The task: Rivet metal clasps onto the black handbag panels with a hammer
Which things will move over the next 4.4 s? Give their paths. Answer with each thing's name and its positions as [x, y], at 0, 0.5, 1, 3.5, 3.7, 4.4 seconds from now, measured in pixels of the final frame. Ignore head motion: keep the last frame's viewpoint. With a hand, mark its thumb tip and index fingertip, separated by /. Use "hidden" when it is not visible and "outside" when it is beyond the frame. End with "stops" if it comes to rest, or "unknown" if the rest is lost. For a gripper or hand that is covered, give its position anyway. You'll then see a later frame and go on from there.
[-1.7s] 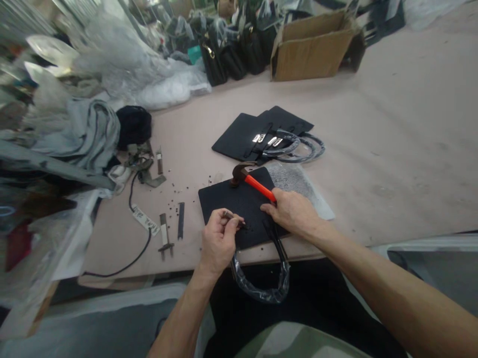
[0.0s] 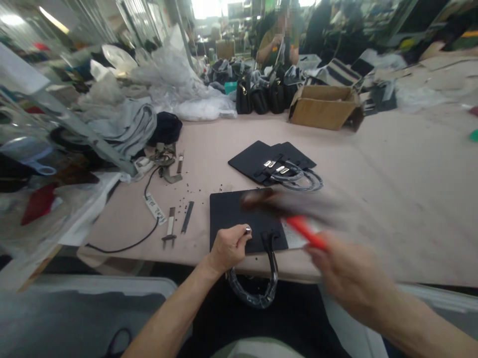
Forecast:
red-handled claw hammer: [324, 217] [348, 226] [349, 238] stops
black handbag panel with handle: [254, 161] [254, 161] [254, 161] [257, 168] [245, 200] [242, 211]
thin metal rod punch: [247, 232] [247, 231] [251, 232] [204, 228] stops
left hand: [248, 235]/[252, 236] [249, 234]/[252, 236] [246, 228]/[248, 231] [189, 259]/[189, 253] [199, 245]/[201, 240] [174, 229]/[169, 233]

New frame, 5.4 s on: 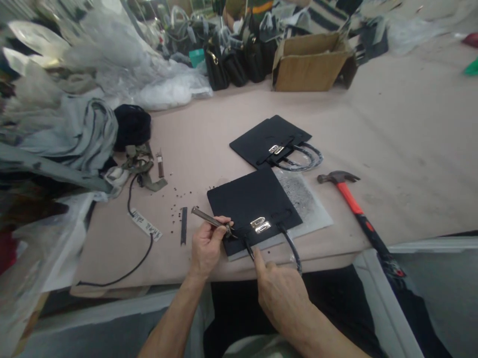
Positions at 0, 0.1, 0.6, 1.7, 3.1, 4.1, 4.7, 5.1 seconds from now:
black handbag panel with handle: [252, 208] [254, 208] [259, 209] [265, 211] [267, 218] [269, 217] [273, 212] [272, 209]
two-pronged metal punch: [212, 221] [213, 221] [221, 225] [220, 234] [215, 255] [217, 250] [219, 235] [222, 234]
left hand: [226, 224]/[227, 221] [228, 225]/[228, 222] [233, 227]/[233, 223] [231, 231]/[233, 232] [230, 255]/[233, 248] [234, 253]/[236, 247] [237, 239]/[238, 235] [237, 238]/[239, 234]
right hand: [268, 281]/[255, 250] [269, 283]/[257, 252] [299, 302]/[286, 287] [263, 246]/[257, 260] [265, 274]/[268, 279] [257, 269]/[258, 269] [261, 255]/[257, 259] [259, 250]/[256, 258]

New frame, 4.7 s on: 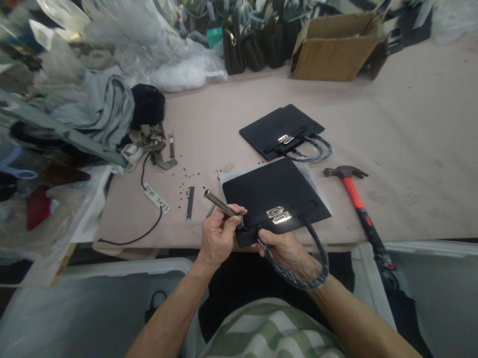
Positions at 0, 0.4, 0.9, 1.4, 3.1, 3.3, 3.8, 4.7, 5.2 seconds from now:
red-handled claw hammer: [361, 211] [361, 211] [361, 211] [361, 211] [310, 227] [370, 184] [353, 211] stops
black handbag panel with handle: [275, 198] [275, 195] [273, 188] [269, 193] [268, 192] [268, 192] [264, 195] [237, 207] [234, 212]
two-pronged metal punch: [223, 207] [226, 206] [233, 199] [244, 209] [250, 211] [247, 207] [242, 212] [247, 196] [235, 197]
left hand: [238, 214]/[240, 212] [238, 214]/[241, 210] [240, 206]/[245, 202] [247, 214]/[252, 211] [248, 215]/[255, 213] [248, 215]/[254, 211] [248, 217]/[253, 212] [262, 202]/[263, 199] [249, 205]/[251, 202]
right hand: [259, 230]/[255, 235] [258, 226]/[254, 234] [250, 216]/[249, 228] [280, 246]/[278, 255] [317, 230]/[336, 242] [352, 199]/[364, 219] [318, 201]/[317, 197] [272, 219]/[271, 223] [265, 229]/[262, 228]

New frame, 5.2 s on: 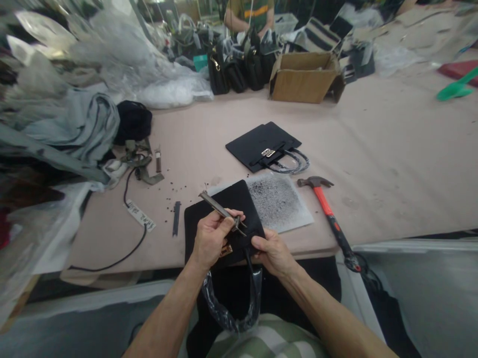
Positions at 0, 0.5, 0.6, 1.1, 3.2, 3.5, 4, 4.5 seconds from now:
red-handled claw hammer: [331, 217] [331, 217] [331, 217] [331, 217] hidden [335, 204] [337, 209] [337, 209]
two-pronged metal punch: [221, 210] [219, 209] [220, 209] [224, 202] [240, 227] [240, 228] [242, 225] hidden
left hand: [235, 217]/[237, 214] [236, 221]/[239, 218] [236, 219]/[239, 217] [235, 212]/[238, 210] [244, 229]/[250, 226] stops

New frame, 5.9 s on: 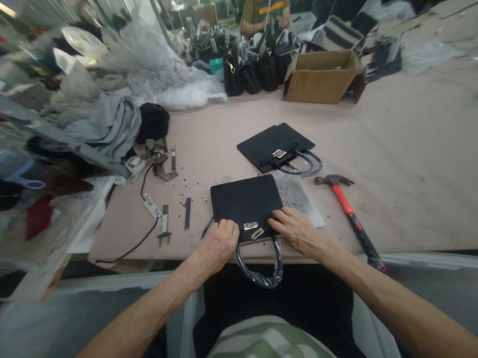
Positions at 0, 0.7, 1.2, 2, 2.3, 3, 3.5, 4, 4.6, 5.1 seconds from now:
thin metal rod punch: [208, 226] [208, 226] [208, 226] [208, 226] [211, 214] [204, 219] stops
flat dark metal chisel: [187, 214] [187, 214] [187, 214] [187, 214] [187, 214] [183, 212] [192, 211] [218, 203] [241, 210] [248, 210]
left hand: [228, 237]/[234, 234] [221, 242]/[234, 235] [188, 215]/[187, 216] [202, 215]/[198, 218] [210, 217]/[209, 220] [185, 216]/[182, 219] [193, 219]/[188, 224] [227, 215]/[221, 206] [243, 224]/[245, 221] [245, 226]/[248, 221]

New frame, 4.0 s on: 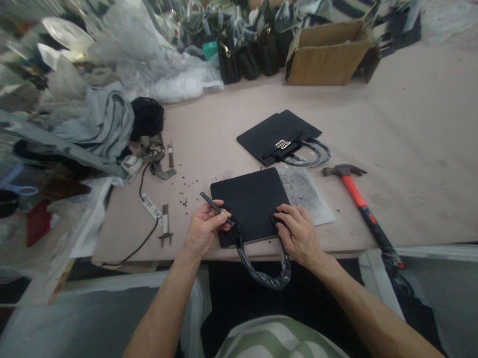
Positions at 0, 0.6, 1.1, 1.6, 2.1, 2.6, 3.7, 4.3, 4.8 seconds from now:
red-handled claw hammer: [364, 209] [364, 209] [364, 209] [364, 209] [364, 209] [373, 217] outside [326, 211] [330, 210]
flat dark metal chisel: [215, 207] [241, 214] [247, 216] [251, 217] [254, 219] [250, 223] [245, 222] [249, 223] [257, 220]
left hand: [228, 215]/[222, 204] [246, 223]/[248, 219] [249, 225]/[251, 220] stops
right hand: [279, 223]/[272, 217] [280, 223]/[273, 217] [280, 223]/[274, 216] [280, 222]/[274, 216] [332, 206]/[331, 198] [355, 202]/[361, 208] [347, 247]/[345, 260] [317, 206]/[323, 221] [270, 227]/[271, 203]

